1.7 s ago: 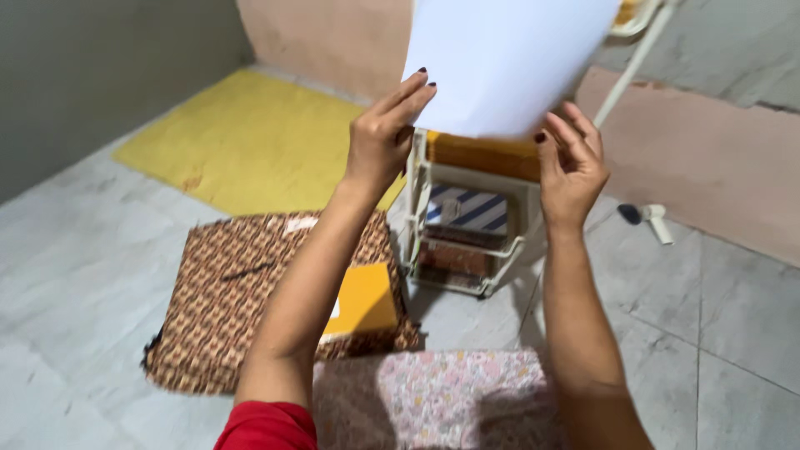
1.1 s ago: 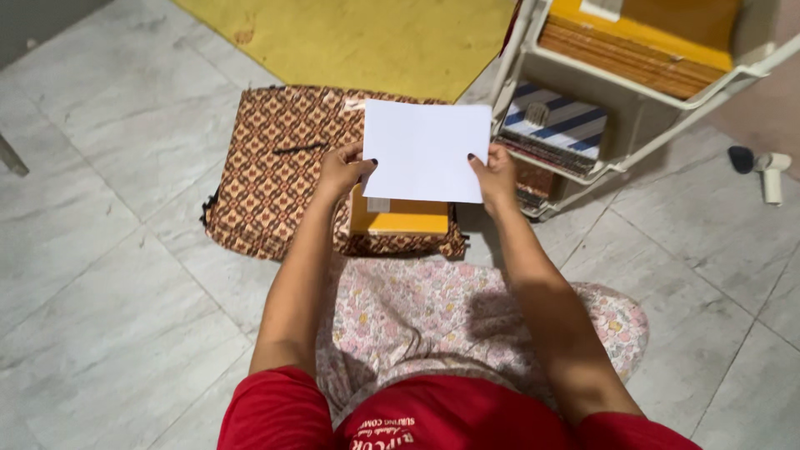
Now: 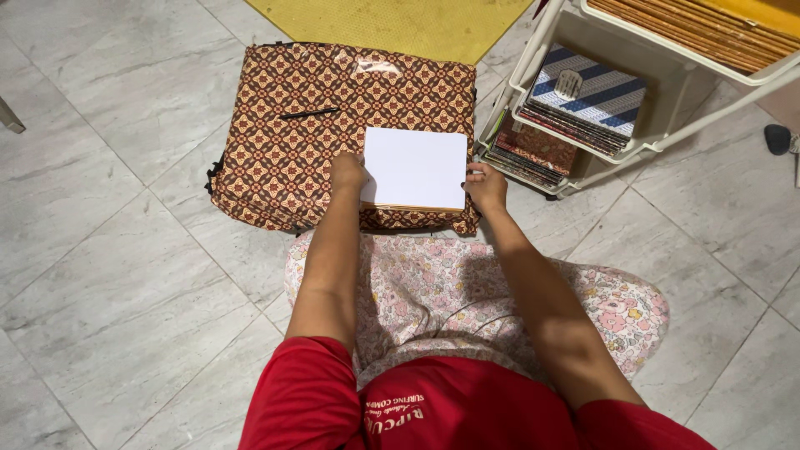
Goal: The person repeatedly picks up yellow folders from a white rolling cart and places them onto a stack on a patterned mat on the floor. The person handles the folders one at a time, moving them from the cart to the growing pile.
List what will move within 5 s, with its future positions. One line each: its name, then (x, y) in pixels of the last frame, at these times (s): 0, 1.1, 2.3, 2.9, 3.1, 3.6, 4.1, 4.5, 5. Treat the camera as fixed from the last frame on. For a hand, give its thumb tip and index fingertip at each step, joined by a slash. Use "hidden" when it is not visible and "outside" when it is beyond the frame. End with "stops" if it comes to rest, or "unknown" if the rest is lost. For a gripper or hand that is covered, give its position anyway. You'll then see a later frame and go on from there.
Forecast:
white sheet of paper: (415, 167) (442, 186) (442, 186) (442, 186) (442, 186) (442, 186) hidden hidden hidden
yellow folder with white label: hidden outside outside outside outside (512, 78) (419, 166) (417, 173) (416, 174)
left hand: (362, 170)/(361, 158) (474, 94)/(480, 67) outside outside outside (408, 106)/(409, 93) (365, 182)/(361, 186) (360, 197)/(355, 190) (362, 182)/(354, 179)
right hand: (465, 185)/(469, 168) (526, 123)/(517, 108) outside outside outside (554, 147)/(563, 128) (468, 192)/(469, 183) (462, 199)/(464, 190) (462, 200)/(463, 191)

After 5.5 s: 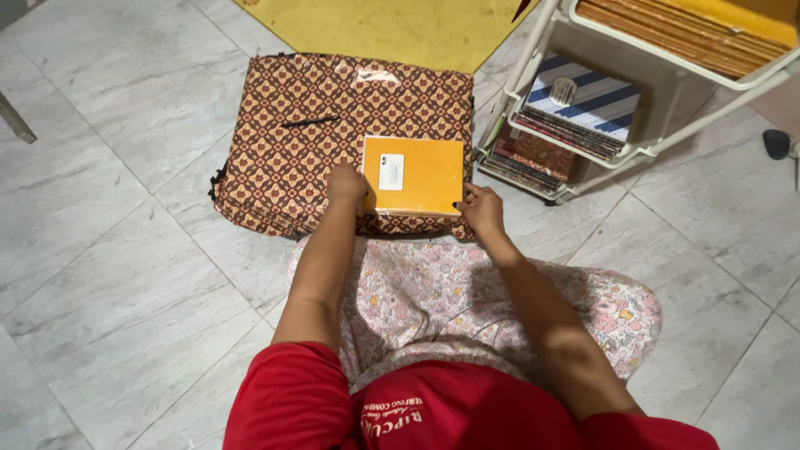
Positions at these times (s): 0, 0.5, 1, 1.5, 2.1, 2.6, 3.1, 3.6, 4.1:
yellow folder with white label: (412, 175) (444, 187) (444, 187) (444, 187) (444, 187) (444, 187) (444, 187) (444, 187) hidden
yellow folder with white label: outside outside outside outside outside outside outside (482, 88) (413, 170)
left hand: (364, 189)/(351, 180) (392, 185)/(393, 174) (569, 21)/outside outside outside outside outside (397, 116)/(401, 95) (365, 191)/(363, 186)
right hand: (459, 202)/(464, 184) (454, 194)/(450, 189) (592, 72)/(590, 42) outside outside outside outside (531, 151)/(544, 128) (463, 196)/(464, 181)

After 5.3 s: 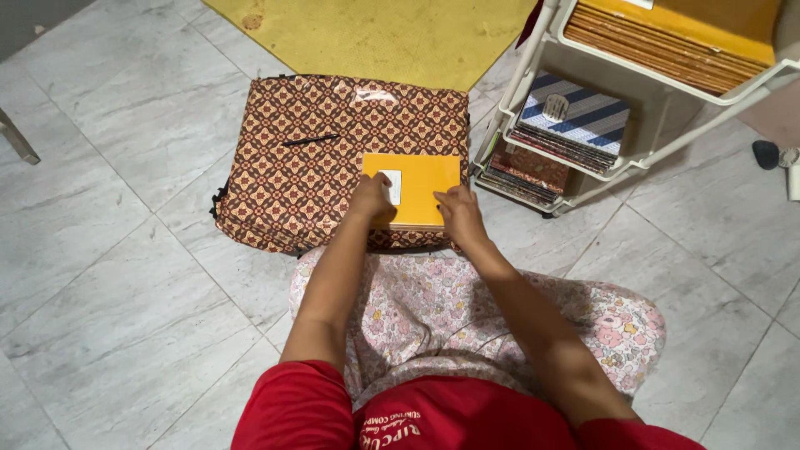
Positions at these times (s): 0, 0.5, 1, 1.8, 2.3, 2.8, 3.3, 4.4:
yellow folder with white label: (411, 189) (427, 197) (427, 197) (427, 197) (427, 197) (427, 197) (427, 197) hidden
yellow folder with white label: hidden hidden outside outside outside outside (627, 14) (409, 185)
left hand: (384, 208)/(384, 184) (421, 181)/(421, 165) outside outside outside outside (486, 42)/(492, 15) (362, 202)/(358, 193)
right hand: (443, 208)/(437, 197) (459, 191)/(455, 182) outside outside outside outside (635, 105)/(653, 80) (452, 213)/(455, 202)

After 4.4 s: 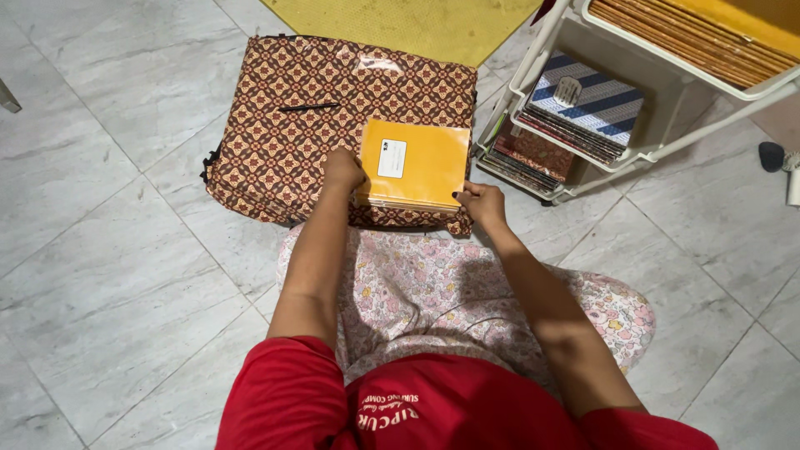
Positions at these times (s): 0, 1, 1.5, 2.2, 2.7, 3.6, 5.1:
yellow folder with white label: (414, 164) (415, 168) (435, 180) stops
yellow folder with white label: hidden hidden hidden outside outside outside (617, 3)
left hand: (361, 178)/(358, 168) (373, 163)/(369, 148) (389, 186)/(396, 160) outside outside outside (469, 33)/(475, 3)
right hand: (456, 197)/(460, 185) (457, 188)/(460, 170) (448, 193)/(441, 179) (725, 17)/outside outside outside (626, 103)/(643, 85)

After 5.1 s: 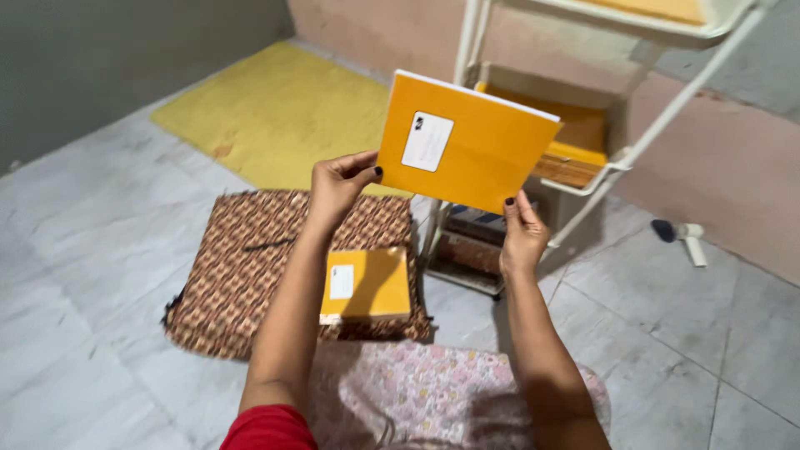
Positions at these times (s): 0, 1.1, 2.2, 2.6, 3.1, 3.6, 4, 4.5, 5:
yellow folder with white label: (462, 144) (368, 270) (370, 272) (390, 291) stops
left hand: (377, 170)/(378, 151) (320, 300)/(315, 290) (338, 289)/(339, 267) (345, 298)/(347, 273) (437, 168)/(445, 150) outside outside outside outside
right hand: (510, 202)/(518, 189) (408, 292)/(408, 279) (396, 283)/(390, 271) (398, 297)/(393, 282) (478, 188)/(470, 169) (640, 8)/outside (643, 22)/(647, 8) outside/(672, 1) outside

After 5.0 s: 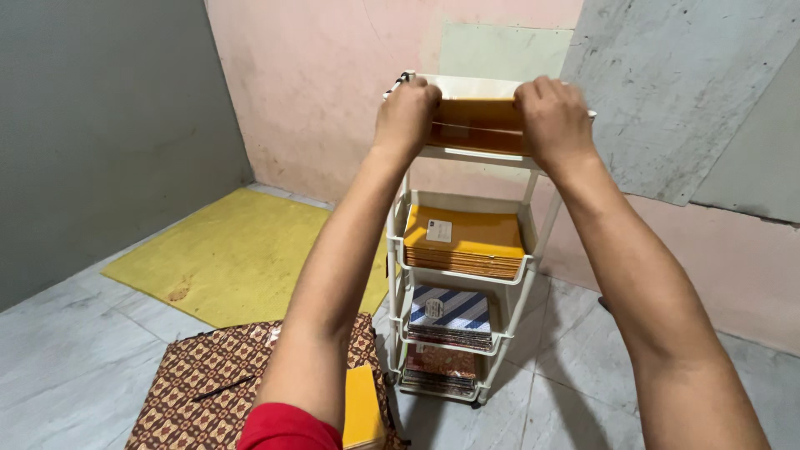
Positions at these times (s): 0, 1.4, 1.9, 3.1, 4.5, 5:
yellow folder with white label: (476, 111) (335, 355) (329, 398) (326, 404) (365, 403) (365, 403)
left hand: (428, 101)/(433, 104) (283, 397)/(284, 389) (281, 440)/(277, 436) (303, 430)/(304, 402) (451, 149)/(453, 126) (441, 148)/(430, 133)
right hand: (524, 100)/(525, 105) (392, 376)/(392, 360) (382, 410)/(382, 398) (369, 414)/(362, 405) (507, 153)/(504, 132) (523, 145)/(523, 145)

